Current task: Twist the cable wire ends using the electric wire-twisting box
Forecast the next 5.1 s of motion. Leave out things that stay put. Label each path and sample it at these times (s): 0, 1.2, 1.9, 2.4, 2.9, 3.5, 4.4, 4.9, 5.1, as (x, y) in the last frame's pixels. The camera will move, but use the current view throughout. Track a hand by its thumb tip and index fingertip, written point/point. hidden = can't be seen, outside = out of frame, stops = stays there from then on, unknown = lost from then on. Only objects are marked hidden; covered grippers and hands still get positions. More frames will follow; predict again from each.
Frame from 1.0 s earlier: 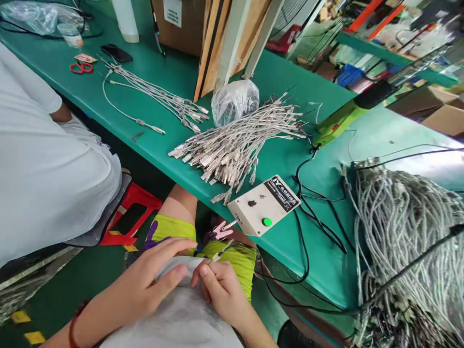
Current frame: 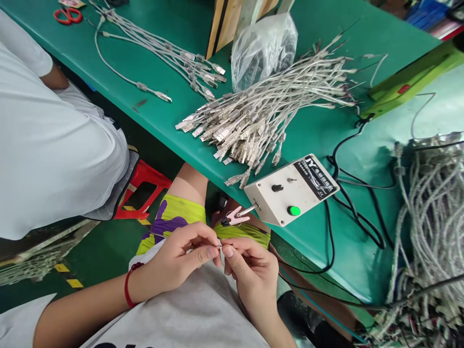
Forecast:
silver USB cable: (218, 248) (217, 243) (209, 243) (201, 238) (200, 226) (202, 225) (197, 229) (211, 247) (212, 246)
left hand: (224, 249)/(220, 255) (223, 248)/(218, 258) (212, 245)/(210, 251) (208, 237)/(204, 243) (208, 226)/(203, 229) (216, 223)/(207, 229) (205, 229)/(202, 233) (212, 243)/(215, 250) (211, 244)/(214, 250)
right hand: (223, 243)/(219, 245) (228, 241)/(224, 239) (217, 239)/(213, 241) (230, 226)/(219, 235) (243, 207)/(230, 201) (241, 205)/(231, 203) unknown

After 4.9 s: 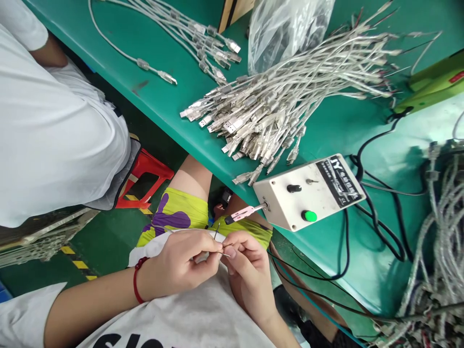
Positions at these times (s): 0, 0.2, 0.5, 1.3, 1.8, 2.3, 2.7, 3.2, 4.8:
silver USB cable: (216, 251) (216, 250) (208, 240) (208, 225) (209, 227) (200, 238) (215, 255) (218, 250) (209, 227)
left hand: (216, 247)/(220, 256) (216, 248)/(219, 256) (212, 238)/(216, 242) (217, 225)/(214, 227) (217, 227)/(215, 229) (207, 237)/(207, 242) (215, 247)/(218, 261) (218, 249)/(223, 256) (219, 227)/(212, 230)
right hand: (226, 244)/(223, 245) (226, 243)/(223, 245) (244, 221)/(230, 232) (251, 202)/(233, 205) (327, 241)/(314, 214) (246, 251)/(241, 244) (225, 247)/(222, 247) (225, 236)/(224, 238) (253, 207)/(239, 232)

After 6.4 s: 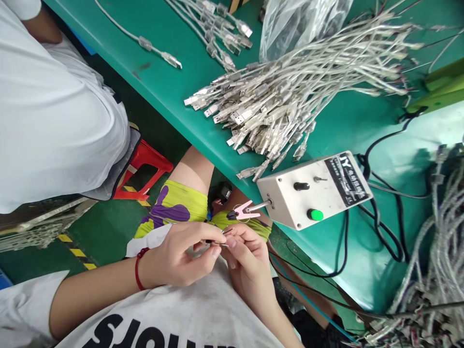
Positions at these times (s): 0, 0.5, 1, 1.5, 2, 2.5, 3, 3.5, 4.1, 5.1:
silver USB cable: (216, 244) (215, 236) (207, 223) (210, 221) (209, 222) (205, 228) (221, 249) (208, 230) (210, 221) (203, 230)
left hand: (216, 243)/(224, 246) (216, 236)/(220, 242) (215, 222)/(212, 227) (220, 221)/(215, 226) (219, 223)/(217, 226) (213, 228)/(214, 233) (216, 247)/(225, 258) (215, 229)/(217, 237) (217, 218)/(214, 225) (213, 228)/(212, 233)
right hand: (227, 233)/(224, 238) (252, 210)/(232, 221) (261, 200)/(239, 204) (263, 200)/(242, 201) (303, 234)/(307, 213) (257, 240)/(256, 231) (225, 245)/(224, 250) (260, 207)/(234, 209) (258, 199)/(235, 197) (269, 246)/(256, 240)

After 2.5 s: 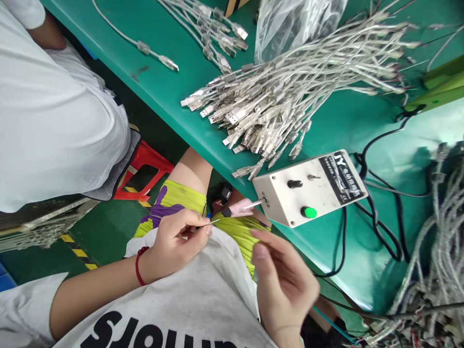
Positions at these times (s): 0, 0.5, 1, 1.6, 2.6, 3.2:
silver USB cable: (200, 226) (214, 246) (202, 228) (205, 220) (198, 228) (219, 244)
left hand: (208, 226)/(208, 231) (210, 244)/(218, 254) (209, 227)/(211, 234) (212, 216)/(209, 223) (207, 226)/(206, 231) (215, 245)/(221, 264)
right hand: (250, 237)/(249, 229) (218, 242)/(218, 247) (253, 204)/(229, 208) (251, 197)/(230, 195) (262, 244)/(251, 238) (226, 244)/(223, 248)

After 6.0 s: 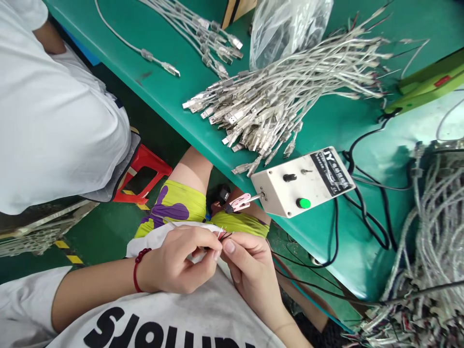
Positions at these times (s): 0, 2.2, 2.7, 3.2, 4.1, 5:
silver USB cable: hidden hidden hidden (258, 247) hidden (222, 254)
right hand: (221, 236)/(213, 245) outside unknown

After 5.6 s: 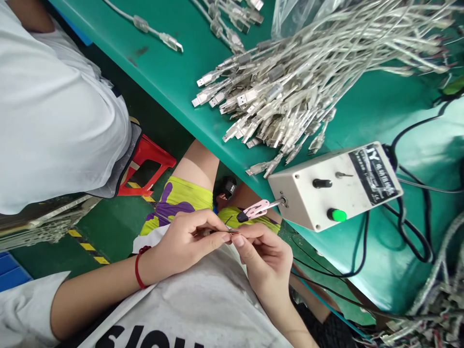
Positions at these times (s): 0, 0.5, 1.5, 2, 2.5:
silver USB cable: (226, 231) (221, 226) (220, 222) (220, 223) (227, 243)
left hand: (229, 235)/(226, 238) (225, 229)/(222, 229) (231, 223)/(226, 226) (229, 224)/(223, 228) (228, 243)/(231, 252)
right hand: (231, 231)/(228, 238) (247, 220)/(232, 231) (268, 213)/(240, 221) (312, 237)/(312, 217) (235, 241)/(228, 243)

